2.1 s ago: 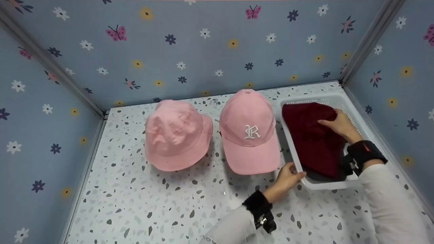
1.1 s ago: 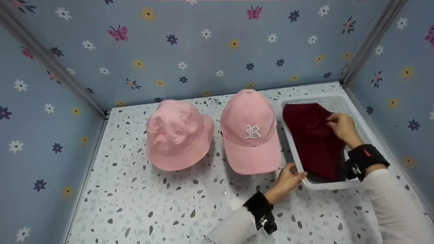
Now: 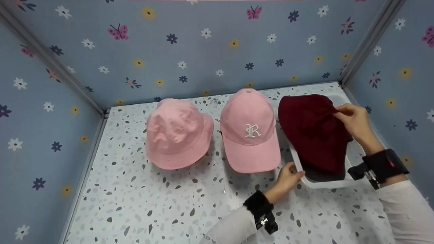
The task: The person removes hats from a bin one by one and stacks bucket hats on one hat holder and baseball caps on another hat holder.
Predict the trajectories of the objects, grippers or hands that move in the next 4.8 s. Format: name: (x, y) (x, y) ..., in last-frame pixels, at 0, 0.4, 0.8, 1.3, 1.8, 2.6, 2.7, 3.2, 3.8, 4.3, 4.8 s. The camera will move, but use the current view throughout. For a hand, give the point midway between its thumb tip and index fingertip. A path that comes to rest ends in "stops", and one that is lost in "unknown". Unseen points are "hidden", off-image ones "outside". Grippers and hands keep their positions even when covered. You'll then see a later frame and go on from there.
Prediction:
maroon bucket hat: (315, 131) (316, 127) (319, 121) (320, 122) (315, 125) (296, 132) (293, 132) (280, 139) (267, 141) (259, 139) (251, 136)
left hand: (296, 165) (295, 166) (291, 165) (292, 160) (279, 146) (255, 138) (255, 139) (251, 144) (241, 144) (237, 144) (236, 146)
right hand: (328, 108) (334, 107) (342, 104) (350, 104) (353, 107) (332, 115) (329, 115) (311, 116) (295, 118) (288, 118) (258, 153)

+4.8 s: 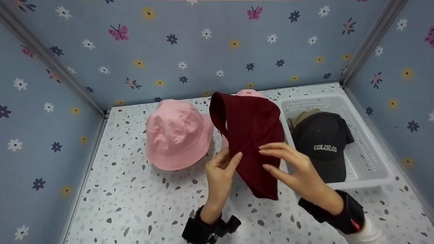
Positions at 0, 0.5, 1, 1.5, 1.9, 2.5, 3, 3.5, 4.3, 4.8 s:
maroon bucket hat: (250, 138) (251, 135) (244, 133) (244, 133) (239, 136) (236, 139) (227, 137) (217, 127) (207, 94) (199, 95)
left hand: (235, 148) (241, 152) (242, 154) (240, 152) (234, 153) (222, 154) (196, 153) (180, 151) (168, 124) (156, 109)
right hand: (258, 155) (248, 162) (246, 161) (247, 156) (250, 154) (256, 149) (261, 136) (261, 129) (259, 104) (247, 90)

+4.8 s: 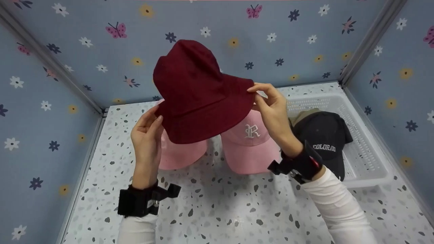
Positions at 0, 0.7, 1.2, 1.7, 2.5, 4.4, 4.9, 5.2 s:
maroon bucket hat: (198, 94) (181, 89) (169, 94) (168, 103) (168, 115) (172, 123) (173, 126) (173, 128)
left hand: (154, 108) (140, 101) (132, 101) (131, 108) (131, 117) unknown
right hand: (246, 89) (220, 78) (207, 85) (201, 95) (198, 109) (201, 120) (201, 121) (201, 123)

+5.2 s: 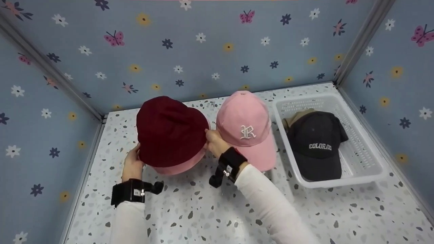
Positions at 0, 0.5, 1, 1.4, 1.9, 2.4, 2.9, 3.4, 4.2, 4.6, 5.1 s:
left hand: (137, 139) (138, 146) (142, 148) (138, 142) (141, 139) (142, 143) (144, 149) (145, 146) (136, 146) (154, 142) (191, 140)
right hand: (199, 127) (196, 135) (198, 139) (201, 129) (204, 127) (204, 132) (202, 135) (203, 135) (198, 142) (209, 141) (239, 129)

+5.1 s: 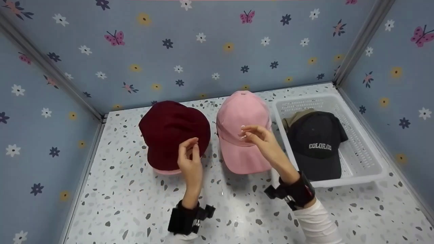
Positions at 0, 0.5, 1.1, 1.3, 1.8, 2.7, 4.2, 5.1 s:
black Colorado baseball cap: (317, 144) (317, 144) (317, 144) (317, 144) (317, 144) (315, 144) (314, 144) (314, 132)
left hand: (191, 139) (228, 141) (271, 148) (280, 152) (291, 159) (293, 164) stops
right hand: (239, 128) (270, 116) (292, 107) (295, 104) (313, 102) (319, 107) (315, 115) (327, 103)

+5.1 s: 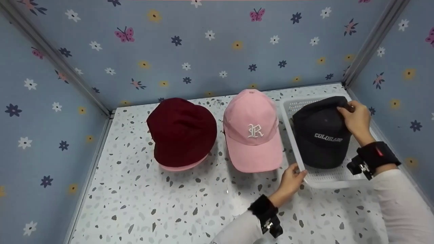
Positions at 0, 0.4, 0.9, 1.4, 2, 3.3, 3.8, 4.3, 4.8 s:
black Colorado baseball cap: (323, 132) (327, 127) (329, 123) (332, 123) (328, 130) (313, 132) (301, 125) (288, 116) (279, 111)
left hand: (299, 164) (298, 165) (294, 162) (294, 162) (290, 161) (279, 159) (269, 155) (259, 152) (252, 151)
right hand: (336, 103) (346, 99) (350, 95) (357, 94) (355, 102) (344, 103) (341, 105) (331, 115) (307, 127)

